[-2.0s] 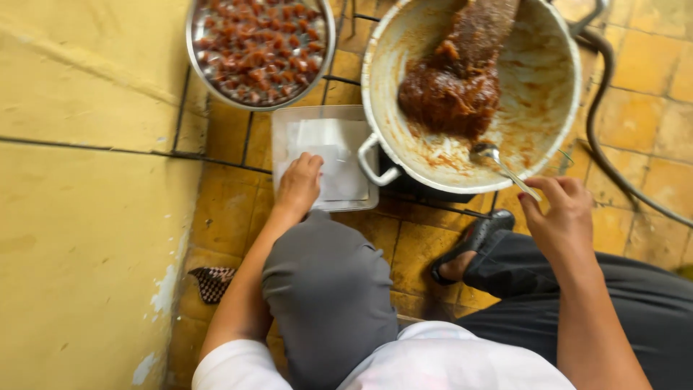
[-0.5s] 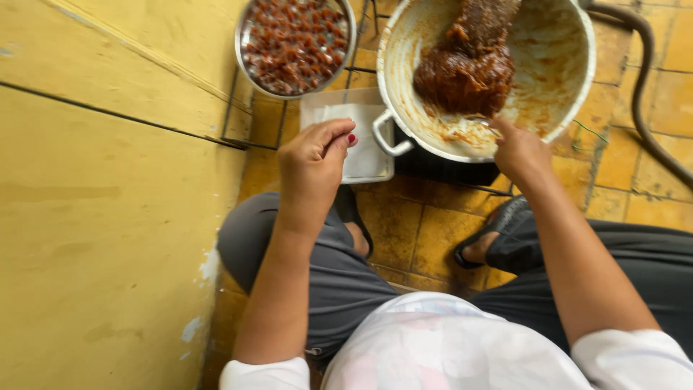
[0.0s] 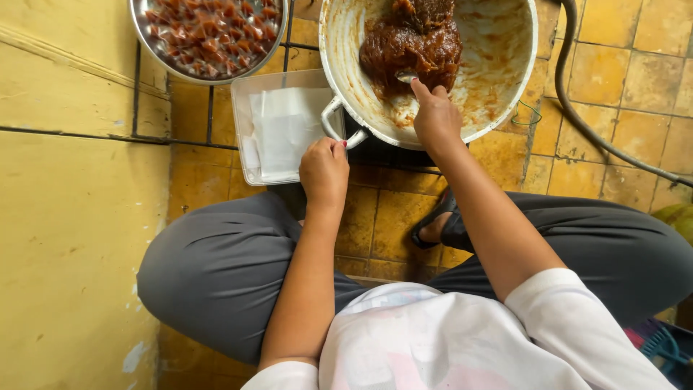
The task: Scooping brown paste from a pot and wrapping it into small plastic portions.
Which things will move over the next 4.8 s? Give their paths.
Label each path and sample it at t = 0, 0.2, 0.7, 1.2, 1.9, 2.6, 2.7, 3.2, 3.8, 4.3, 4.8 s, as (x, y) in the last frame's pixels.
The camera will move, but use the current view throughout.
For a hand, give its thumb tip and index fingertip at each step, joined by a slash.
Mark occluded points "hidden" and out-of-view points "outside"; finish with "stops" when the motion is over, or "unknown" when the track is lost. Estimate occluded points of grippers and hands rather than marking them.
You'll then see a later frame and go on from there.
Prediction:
metal spoon: (407, 79) (404, 91) (410, 90) (404, 93) (413, 91) (417, 92) (416, 93) (413, 108) (425, 100) (421, 98) (455, 108)
small dollop of brown paste: hidden hidden hidden hidden hidden hidden hidden hidden (409, 102) (401, 92) (423, 96)
left hand: (340, 144)/(337, 152) (338, 146)/(335, 153) (339, 146)/(338, 158) (339, 147)/(337, 158) (339, 148)/(337, 155) (341, 149)/(337, 156) (342, 150)/(338, 156) (342, 148)/(338, 156) (341, 148)/(339, 156) (330, 154)/(334, 152) (385, 144)/(381, 111)
right hand: (425, 109)/(413, 84) (420, 111)/(409, 92) (444, 113)/(420, 91) (438, 111)/(412, 92) (428, 105)/(413, 97) (434, 109)/(420, 102) (430, 108)/(415, 102) (437, 122)/(425, 113) (448, 114)/(433, 110) (451, 115)/(433, 99) (478, 154)/(468, 111)

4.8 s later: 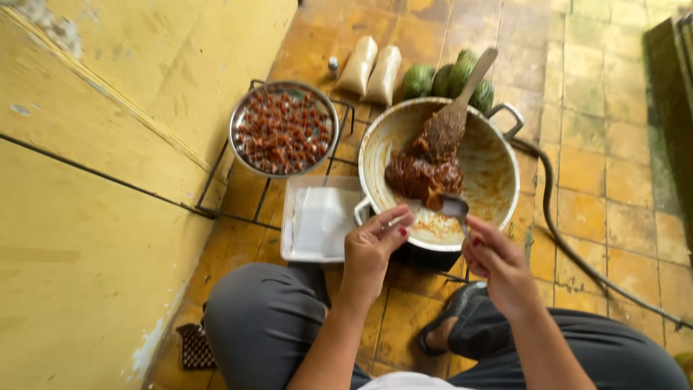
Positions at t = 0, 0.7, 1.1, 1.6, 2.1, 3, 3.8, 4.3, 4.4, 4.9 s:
metal spoon: (458, 212) (446, 244) (449, 249) (502, 192) (453, 224) (473, 228) hidden hidden hidden hidden
small clear plastic wrapper: (407, 212) (421, 236) (422, 239) (410, 225) (404, 225) (436, 242) (469, 254) (502, 281) (500, 285) (509, 293)
small dollop of brown paste: (434, 202) (430, 232) (425, 238) (412, 224) (406, 224) (436, 239) (474, 245) (505, 280) (503, 284) (501, 277)
left hand: (407, 229)/(405, 206) (424, 245)/(406, 207) (422, 251)/(408, 211) (409, 238)/(389, 203) (390, 225)/(391, 212) (428, 235)/(434, 237) (480, 269)/(474, 238) (502, 301)/(502, 266) (504, 305)/(505, 273) (516, 315)/(516, 284)
right hand: (477, 249)/(468, 215) (460, 268)/(458, 248) (461, 272)/(461, 251) (509, 232)/(510, 205) (461, 231)/(464, 225) (470, 252)/(450, 240) (502, 271)/(509, 270) (525, 286)/(524, 233) (519, 287)/(498, 224) (538, 296)/(493, 227)

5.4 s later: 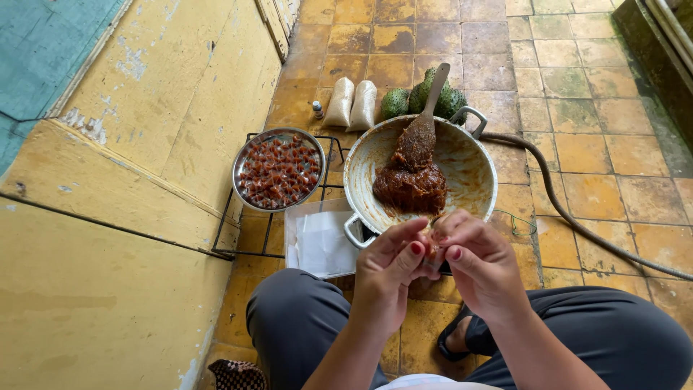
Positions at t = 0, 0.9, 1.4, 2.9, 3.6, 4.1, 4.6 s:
small clear plastic wrapper: (432, 246) (427, 236) (430, 243) (429, 239) (420, 221) (417, 233) (425, 230)
small dollop of brown paste: (432, 244) (428, 235) (430, 245) (429, 239) (420, 224) (420, 233) (429, 232)
left hand: (420, 250)/(425, 224) (416, 240)/(418, 227) (422, 252)/(426, 237) (430, 255)/(426, 249) (411, 231)/(408, 207) (408, 237)/(404, 212) (418, 241)/(416, 218)
right hand: (452, 252)/(450, 249) (441, 244)/(436, 228) (446, 251)/(439, 237) (442, 251)/(440, 246) (429, 223)/(426, 212) (429, 230)/(431, 236) (443, 240)/(435, 226)

